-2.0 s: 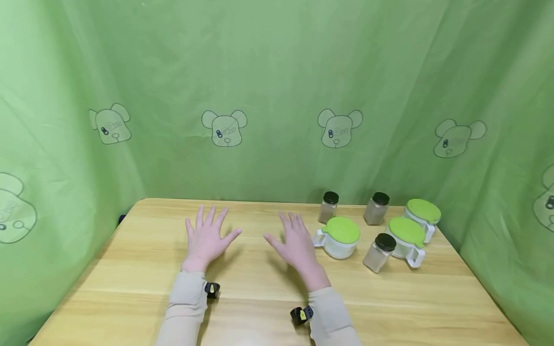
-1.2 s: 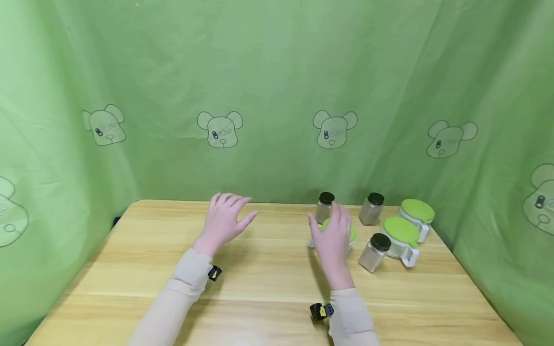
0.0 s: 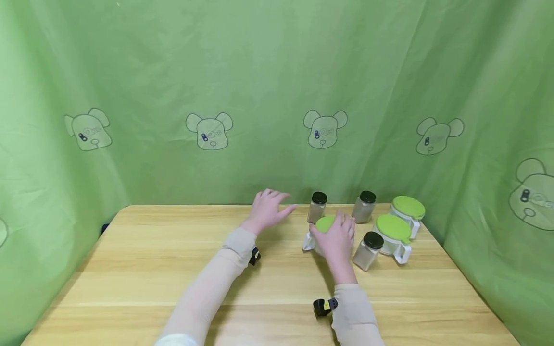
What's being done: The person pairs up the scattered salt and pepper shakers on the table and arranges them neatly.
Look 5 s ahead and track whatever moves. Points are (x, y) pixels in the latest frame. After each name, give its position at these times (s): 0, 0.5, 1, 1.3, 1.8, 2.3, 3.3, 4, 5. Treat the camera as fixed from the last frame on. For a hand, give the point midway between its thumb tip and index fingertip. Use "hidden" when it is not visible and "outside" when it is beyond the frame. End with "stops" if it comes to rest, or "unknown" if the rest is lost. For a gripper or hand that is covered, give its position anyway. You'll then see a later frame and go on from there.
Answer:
glass shaker with black cap: (317, 207) (317, 207) (317, 207) (317, 207) (317, 206) (318, 205) (315, 207) (309, 208) (297, 208)
left hand: (307, 200) (320, 199) (323, 199) (326, 199) (329, 201) (332, 202) (330, 203) (324, 203) (312, 204)

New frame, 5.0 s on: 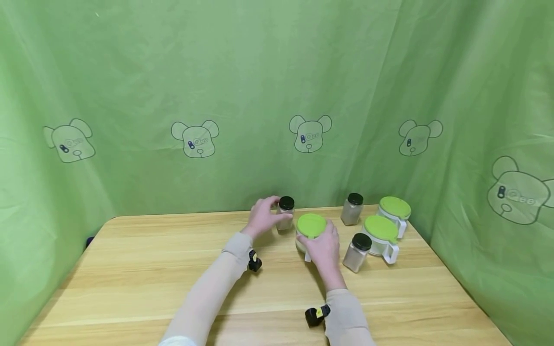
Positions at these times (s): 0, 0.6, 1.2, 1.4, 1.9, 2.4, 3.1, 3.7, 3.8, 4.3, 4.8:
glass shaker with black cap: (285, 212) (274, 215) (264, 219) (260, 221) (251, 227) (243, 233) (230, 239) (216, 246) (214, 246) (201, 250) (183, 256)
green-lidded seasoning pot with white handle: (311, 233) (304, 233) (301, 233) (298, 234) (291, 236) (285, 236) (272, 238) (260, 242) (257, 243) (244, 250) (231, 256)
left hand: (301, 207) (289, 210) (279, 214) (275, 216) (266, 222) (258, 227) (244, 234) (231, 239) (229, 240) (216, 244) (197, 250)
right hand: (326, 227) (319, 226) (315, 227) (313, 227) (306, 228) (300, 228) (286, 232) (274, 236) (272, 237) (258, 244) (246, 250)

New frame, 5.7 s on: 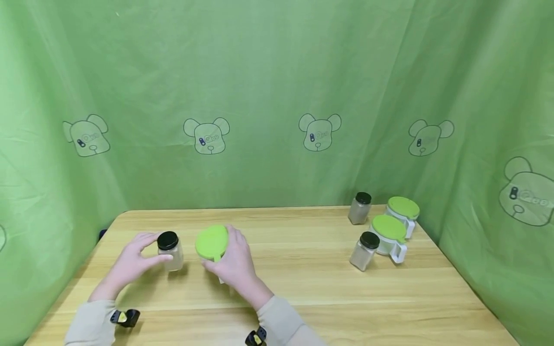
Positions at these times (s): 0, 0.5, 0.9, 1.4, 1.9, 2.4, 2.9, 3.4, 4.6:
glass shaker with black cap: (171, 250) (157, 250) (151, 251) (147, 254) (148, 256) (147, 258) (144, 259) stops
green-lidded seasoning pot with white handle: (215, 248) (198, 248) (188, 249) (181, 251) (181, 254) (178, 256) (174, 259) (173, 262) (173, 264)
left hand: (183, 243) (171, 243) (165, 244) (162, 246) (162, 248) (161, 251) (160, 252) (159, 253) (151, 243)
right hand: (229, 242) (214, 241) (206, 241) (201, 243) (199, 247) (195, 250) (193, 252) (190, 255) (183, 249)

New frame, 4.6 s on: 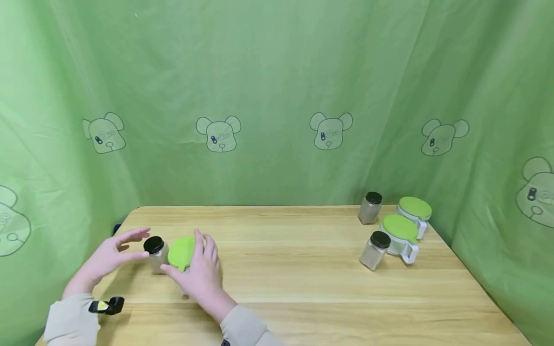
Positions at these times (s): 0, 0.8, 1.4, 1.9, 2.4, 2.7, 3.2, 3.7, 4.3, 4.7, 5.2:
left hand: (165, 238) (170, 229) (193, 235) (217, 246) (233, 253) (244, 255) (271, 250) (293, 238) (321, 230) (341, 224) (359, 221)
right hand: (196, 245) (210, 252) (230, 268) (255, 273) (279, 272) (294, 268) (314, 266) (329, 256) (351, 237) (368, 225) (384, 216)

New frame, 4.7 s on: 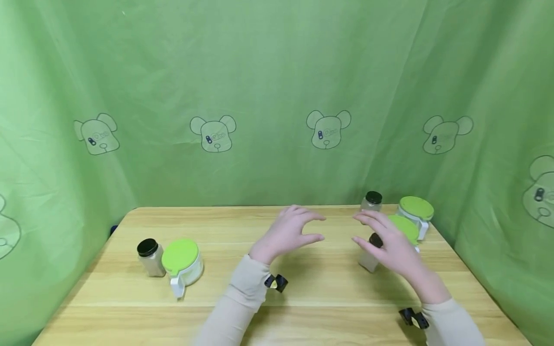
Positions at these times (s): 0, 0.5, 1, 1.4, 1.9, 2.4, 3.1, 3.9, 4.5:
left hand: (338, 226) (357, 223) (375, 230) (380, 233) (384, 236) (388, 240) (393, 244) (389, 246) (391, 249)
right hand: (366, 227) (383, 218) (398, 212) (401, 213) (408, 217) (411, 222) (411, 226) stops

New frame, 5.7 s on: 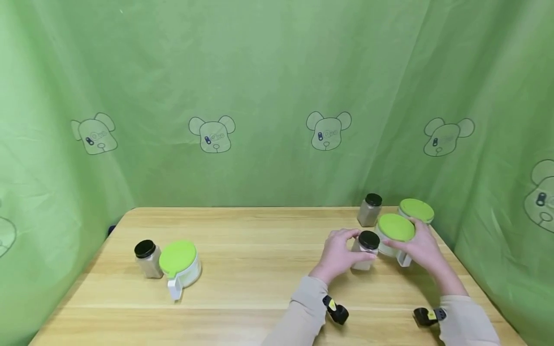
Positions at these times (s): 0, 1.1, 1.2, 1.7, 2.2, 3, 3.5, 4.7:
glass shaker with black cap: (365, 250) (340, 245) (338, 244) (325, 244) (318, 245) (301, 246) (292, 246) (266, 250)
green-lidded seasoning pot with white handle: (395, 235) (389, 236) (389, 236) (383, 237) (374, 238) (357, 239) (344, 240) (323, 244)
left hand: (382, 243) (357, 238) (354, 237) (340, 237) (333, 238) (317, 239) (307, 239) (280, 243)
right hand: (408, 227) (404, 227) (403, 227) (398, 228) (389, 231) (373, 233) (360, 235) (338, 239)

